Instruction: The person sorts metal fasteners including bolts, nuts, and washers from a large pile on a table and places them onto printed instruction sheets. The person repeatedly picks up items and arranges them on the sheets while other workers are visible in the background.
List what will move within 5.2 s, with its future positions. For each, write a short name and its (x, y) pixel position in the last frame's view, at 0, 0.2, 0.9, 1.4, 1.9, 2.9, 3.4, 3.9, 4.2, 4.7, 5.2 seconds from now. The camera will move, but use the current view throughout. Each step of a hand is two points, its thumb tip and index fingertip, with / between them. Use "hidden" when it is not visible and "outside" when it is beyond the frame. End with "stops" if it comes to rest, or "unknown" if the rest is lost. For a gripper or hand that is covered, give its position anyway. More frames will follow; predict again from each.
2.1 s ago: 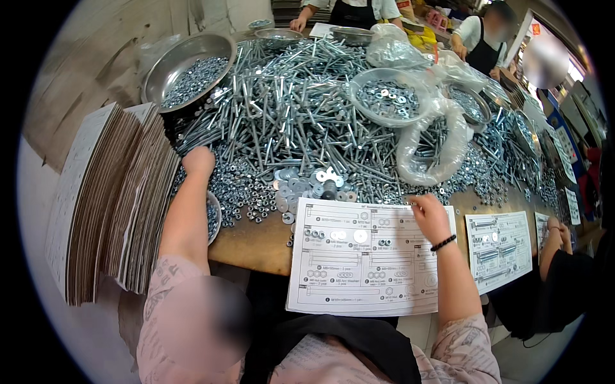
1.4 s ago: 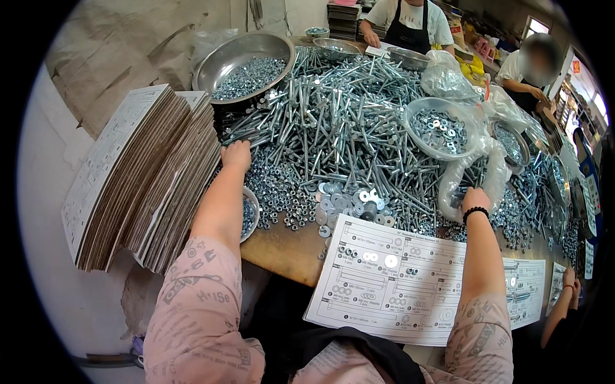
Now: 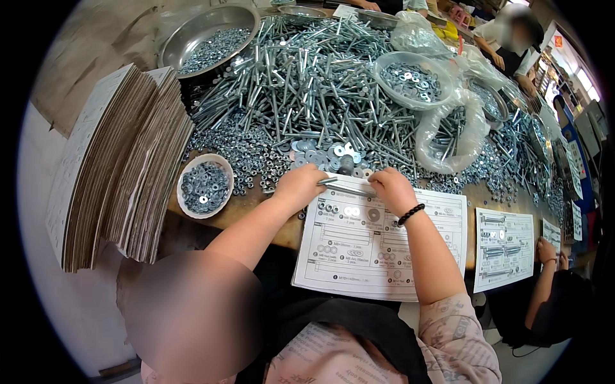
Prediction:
long thick steel bolt: (309, 184) (302, 185) (332, 253) (351, 269) stops
left hand: (323, 189)/(324, 181) (322, 190)/(322, 182) (343, 257)/(344, 253) (310, 270)/(315, 256) (311, 269)/(314, 259) (287, 222)/(290, 217) (290, 222)/(293, 218) (293, 220)/(295, 217) (291, 221)/(294, 216) (288, 217)/(290, 213) (288, 217)/(290, 212)
right hand: (372, 185)/(370, 183) (376, 194)/(375, 192) (369, 266)/(373, 260) (391, 275)/(393, 267) (389, 275)/(391, 270) (471, 187)/(471, 179) (465, 187)/(469, 181) (383, 197)/(384, 189) (397, 216)/(397, 210) (396, 281)/(401, 271) (431, 161)/(432, 155)

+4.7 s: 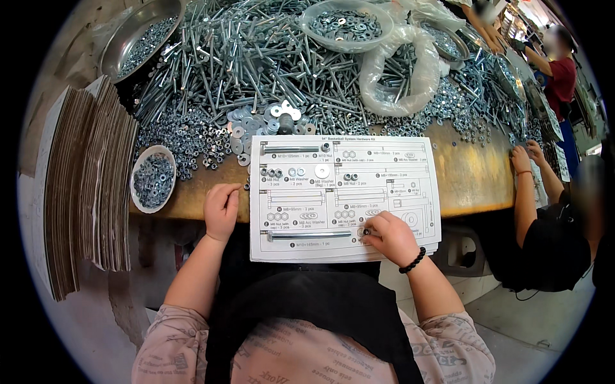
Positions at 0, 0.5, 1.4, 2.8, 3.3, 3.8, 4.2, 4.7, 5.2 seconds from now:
medium flat washer: hidden hidden hidden (380, 216) (386, 230) hidden hidden hidden hidden
bunch of three long bolts: hidden hidden hidden hidden (241, 88) (304, 180) (295, 199) (287, 208) (272, 203)
left hand: (236, 191)/(237, 187) (236, 191)/(237, 186) (229, 60)/(224, 43) (216, 37)/(215, 31) (210, 83)/(212, 73) (277, 168)/(281, 158) (287, 200)/(288, 183) (275, 208)/(278, 192) (279, 211)/(279, 187)
right hand: (365, 239)/(367, 228) (376, 103)/(376, 96) (334, 42)/(334, 39) (382, 216)/(384, 209) (392, 229)/(393, 225) (345, 193)/(345, 162) (317, 203)/(312, 194) (319, 181)/(307, 165) (294, 197)/(291, 187)

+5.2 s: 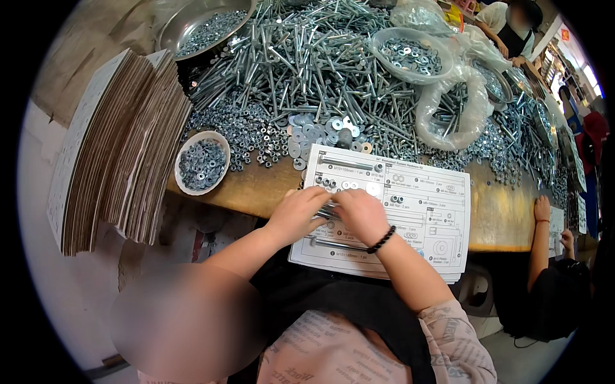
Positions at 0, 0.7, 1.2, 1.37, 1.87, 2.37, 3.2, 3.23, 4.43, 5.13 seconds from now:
bunch of three long bolts: (328, 210) (343, 208) stops
bunch of three medium bolts: hidden hidden hidden hidden hidden (329, 45) (403, 213) (402, 214) (396, 219) (393, 220)
left hand: (324, 219)/(330, 197) (322, 207)/(327, 192) (321, 189)/(323, 180) (321, 181)/(322, 168) (349, 66)/(348, 55) (320, 51)/(321, 51) (386, 218)/(400, 213) (384, 217)/(399, 213) (389, 218)/(394, 204) (385, 149)/(388, 150)
right hand: (341, 209)/(340, 199) (365, 214)/(367, 203) (337, 191)/(340, 185) (348, 175)/(350, 165) (373, 78)/(368, 74) (377, 81)/(375, 75) (398, 233)/(397, 224) (393, 235)/(391, 226) (427, 211)/(428, 201) (421, 161)/(431, 161)

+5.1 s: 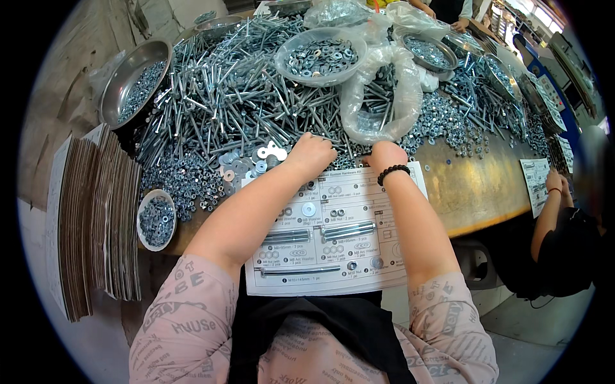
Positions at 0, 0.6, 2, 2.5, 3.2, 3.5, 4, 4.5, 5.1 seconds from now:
printed instruction sheet: (336, 231) (336, 231) (336, 231) (336, 231) (336, 231) (338, 230) (393, 228) (432, 228) (449, 228)
bunch of three medium bolts: (348, 230) hidden (345, 231) (493, 216) stops
left hand: (321, 161)/(325, 161) (381, 213)/(378, 208) (249, 209)/(247, 201) (268, 245)/(267, 228) (249, 245)/(249, 226) (243, 235)/(246, 222) (303, 231)/(306, 215) (354, 230)/(354, 211) (375, 241)/(382, 219)
right hand: (366, 161)/(377, 158) (404, 206)/(406, 202) (362, 236)/(361, 223) (387, 233)/(390, 218) (436, 253)/(442, 238) (436, 250)/(437, 237) (483, 240)/(481, 233) (466, 251)/(484, 239) (467, 260)/(463, 247)

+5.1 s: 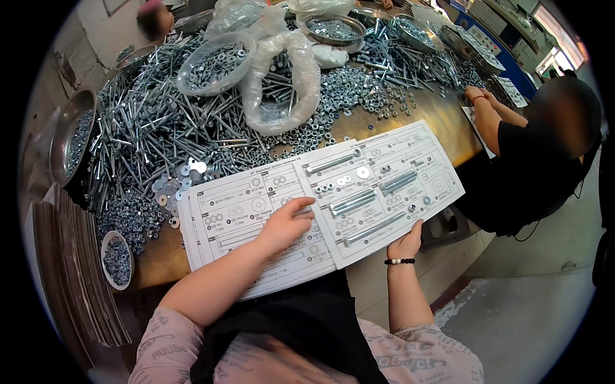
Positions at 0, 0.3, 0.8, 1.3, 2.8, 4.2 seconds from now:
printed instruction sheet: (381, 192) (399, 184) (423, 169) (421, 164) stops
left hand: (309, 225)/(312, 202) (339, 244)/(343, 215) (313, 282)/(335, 264) (265, 256)/(262, 230) (111, 196)/(103, 197) (226, 293)/(221, 285)
right hand: (421, 219)/(414, 207) (434, 208)/(424, 195) (450, 191)/(441, 182) (462, 196)/(455, 195) (246, 204)/(244, 201) (267, 279)/(258, 269)

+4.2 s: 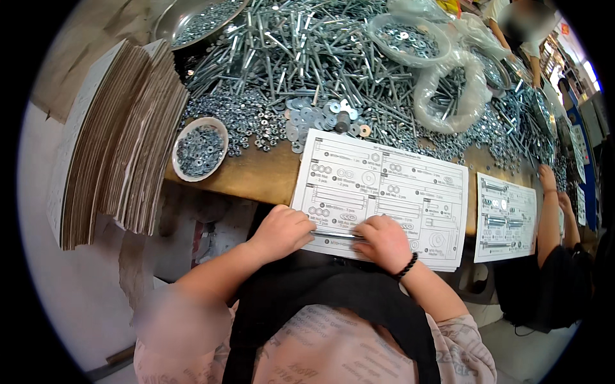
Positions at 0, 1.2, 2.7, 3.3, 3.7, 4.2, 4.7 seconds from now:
long thick steel bolt: (329, 233) (344, 237) stops
large flat washer: hidden hidden hidden (365, 133) (365, 131) (367, 176) (365, 180)
left hand: (310, 239)/(312, 230) (329, 197)/(338, 167) (318, 153)/(318, 145) stops
right hand: (358, 246)/(358, 232) (442, 124)/(440, 122) (375, 163)/(375, 161) (371, 135)/(377, 131) (365, 134)/(369, 129) (369, 173)/(371, 167) (376, 171)/(379, 159)

